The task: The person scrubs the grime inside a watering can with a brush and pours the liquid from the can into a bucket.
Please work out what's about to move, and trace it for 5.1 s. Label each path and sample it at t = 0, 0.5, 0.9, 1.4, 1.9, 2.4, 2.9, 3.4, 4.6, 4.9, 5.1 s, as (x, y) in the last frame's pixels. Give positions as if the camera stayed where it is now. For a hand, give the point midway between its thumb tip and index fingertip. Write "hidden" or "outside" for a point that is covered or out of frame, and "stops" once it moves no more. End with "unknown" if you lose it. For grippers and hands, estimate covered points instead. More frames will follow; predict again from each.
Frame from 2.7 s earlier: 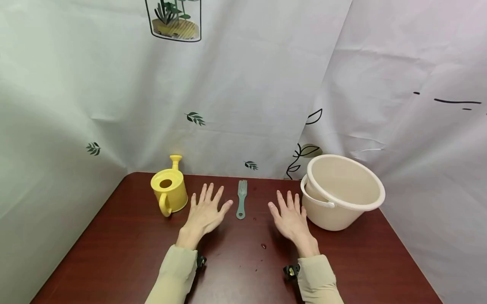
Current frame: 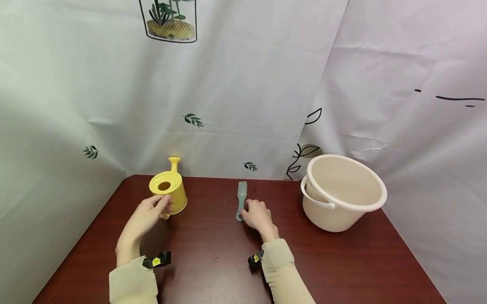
yellow watering can: (169, 192) (169, 192) (169, 192) (168, 192) (169, 191) (172, 191) (190, 191) (205, 189) (224, 189) stops
green scrubbing brush: (242, 199) (241, 198) (241, 198) (238, 196) (247, 193) (258, 187) (257, 185) (253, 186) (249, 192) (242, 192) (239, 191)
left hand: (165, 202) (153, 200) (158, 202) (160, 205) (160, 204) (160, 204) (181, 207) (198, 207) (221, 211) stops
right hand: (239, 211) (237, 204) (238, 207) (239, 210) (249, 200) (261, 199) (261, 198) (258, 200) (255, 199) (245, 196) (242, 196)

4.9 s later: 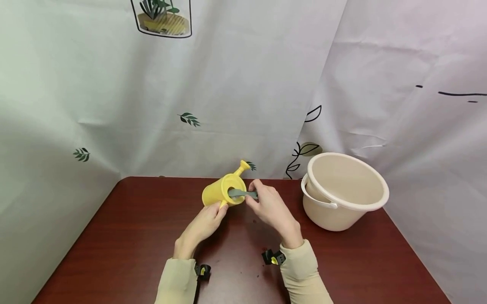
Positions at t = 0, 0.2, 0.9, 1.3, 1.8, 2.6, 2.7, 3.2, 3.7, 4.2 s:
right hand: (245, 197) (241, 197) (238, 198) (240, 196) (235, 198) (241, 198) (238, 197) (238, 198) (235, 199) (243, 198)

